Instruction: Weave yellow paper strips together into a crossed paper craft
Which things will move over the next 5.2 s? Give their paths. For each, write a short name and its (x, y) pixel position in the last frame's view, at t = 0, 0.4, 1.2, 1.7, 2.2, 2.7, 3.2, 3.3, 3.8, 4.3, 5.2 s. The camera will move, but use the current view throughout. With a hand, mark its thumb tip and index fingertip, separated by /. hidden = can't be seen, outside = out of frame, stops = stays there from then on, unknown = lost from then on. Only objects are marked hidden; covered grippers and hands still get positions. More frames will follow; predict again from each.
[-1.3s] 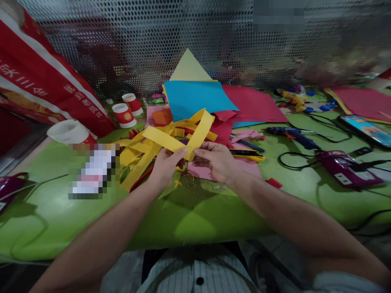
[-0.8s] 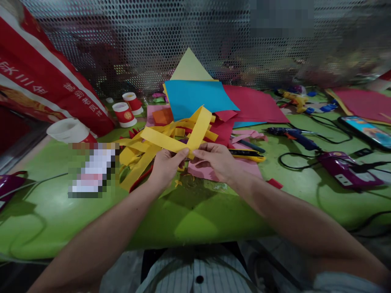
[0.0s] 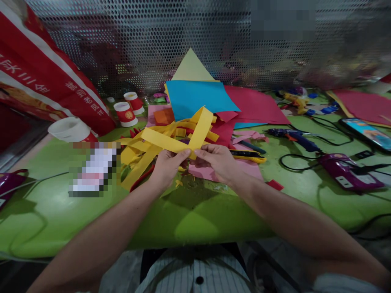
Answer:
woven yellow paper strips: (191, 151) (193, 152) (190, 151) (186, 152) (192, 155) (194, 153) (198, 156) (198, 156) (198, 155) (197, 156) (193, 165)
left hand: (193, 151)/(191, 154) (193, 154)/(190, 156) (188, 150)/(188, 153) (184, 145)/(181, 143) (191, 152)/(190, 152) (197, 156)/(197, 150) (200, 159)/(200, 157) (201, 161)/(199, 159) (198, 158)/(198, 159) (198, 159)/(196, 160) (195, 166)/(193, 164)
right hand: (190, 152)/(193, 153) (195, 150)/(196, 147) (197, 159)/(192, 159) (190, 168)/(181, 169) (194, 149)/(195, 149) (197, 146)/(198, 150) (196, 145)/(199, 152) (196, 144)/(201, 152) (197, 142)/(200, 151) (195, 144)/(203, 153) (204, 160)/(203, 163)

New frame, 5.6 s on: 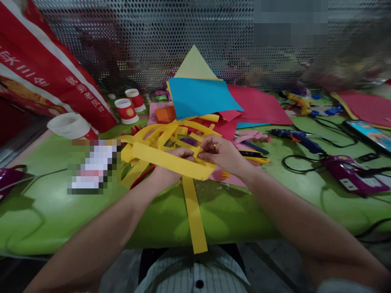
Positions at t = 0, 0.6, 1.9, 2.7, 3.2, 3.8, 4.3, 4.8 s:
woven yellow paper strips: (195, 163) (197, 158) (196, 156) (187, 145) (195, 146) (198, 147) stops
left hand: (195, 160)/(193, 162) (197, 159)/(197, 159) (195, 155)/(192, 163) (185, 145)/(180, 147) (191, 153)/(192, 150) (197, 153)/(197, 157) stops
right hand: (196, 157)/(199, 151) (199, 157)/(198, 156) (198, 154)/(200, 159) (191, 152)/(184, 156) (194, 145)/(199, 149) (194, 146)/(200, 143) (199, 138)/(203, 147) (196, 150)/(200, 154)

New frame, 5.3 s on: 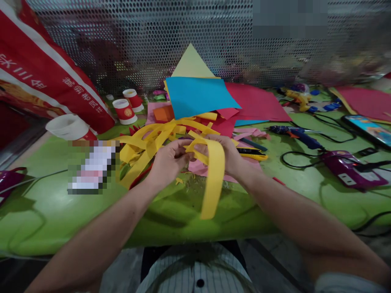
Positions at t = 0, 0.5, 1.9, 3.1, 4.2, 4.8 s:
woven yellow paper strips: (198, 146) (198, 148) (198, 151) (190, 144) (190, 152) (193, 150)
left hand: (197, 156)/(195, 146) (194, 152)/(191, 151) (198, 157)/(200, 153) (192, 146)/(189, 151) (187, 142)/(187, 150) (194, 149)/(193, 152)

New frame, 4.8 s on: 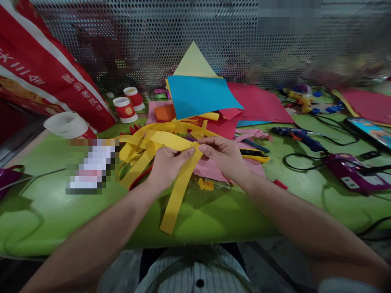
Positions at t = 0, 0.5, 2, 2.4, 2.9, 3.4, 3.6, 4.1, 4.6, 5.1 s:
woven yellow paper strips: (195, 151) (196, 151) (195, 167) (195, 166) (196, 164) (197, 162) (197, 162) (198, 163) (195, 157) (193, 150)
left hand: (196, 150)/(196, 153) (197, 152)/(187, 165) (197, 167)/(198, 165) (193, 168)/(196, 170) (193, 165)/(196, 170) (195, 160)/(195, 168) (194, 160)/(194, 166) (196, 160)/(192, 169) (195, 158)/(188, 166) (192, 150)/(189, 152)
right hand: (197, 147)/(195, 147) (196, 146)/(199, 153) (202, 161)/(202, 166) (196, 164)/(200, 165) (193, 162)/(196, 160) (195, 157)/(197, 158) (196, 155)/(198, 159) (195, 154)/(196, 159) (197, 156)/(192, 150) (199, 153)/(193, 158)

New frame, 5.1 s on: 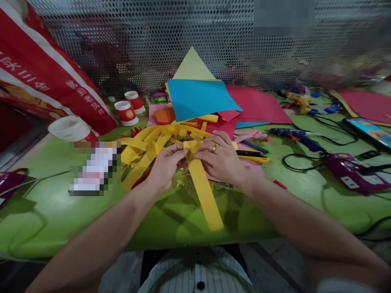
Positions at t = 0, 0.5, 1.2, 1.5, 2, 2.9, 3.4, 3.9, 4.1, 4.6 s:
right hand: (198, 154)/(192, 160) (195, 149)/(202, 155) (194, 149)/(203, 154) (192, 150)/(202, 148) (192, 158)/(196, 160) (203, 155)/(193, 157) (194, 149)/(198, 152) unknown

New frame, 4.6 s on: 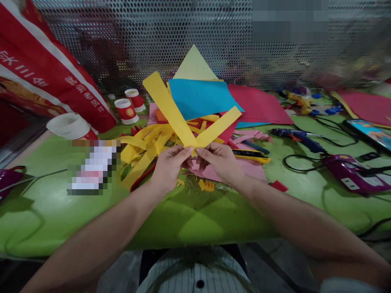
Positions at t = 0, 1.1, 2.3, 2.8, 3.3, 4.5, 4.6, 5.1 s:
woven yellow paper strips: (194, 146) (192, 151) (195, 151) (197, 152) (200, 153) (198, 167) (200, 169) (197, 164)
left hand: (196, 149)/(194, 153) (194, 147)/(193, 151) (197, 150)/(197, 144) (198, 154)/(198, 147) (201, 158)/(202, 149) (198, 167)/(207, 150) (200, 166)/(207, 150) (197, 163)/(200, 141)
right hand: (194, 149)/(200, 157) (195, 152)/(198, 148) (203, 157)/(188, 149) (201, 143)/(199, 148) (198, 147)/(203, 154) (207, 161)/(202, 167) (207, 161)/(201, 167) (197, 160)/(196, 158)

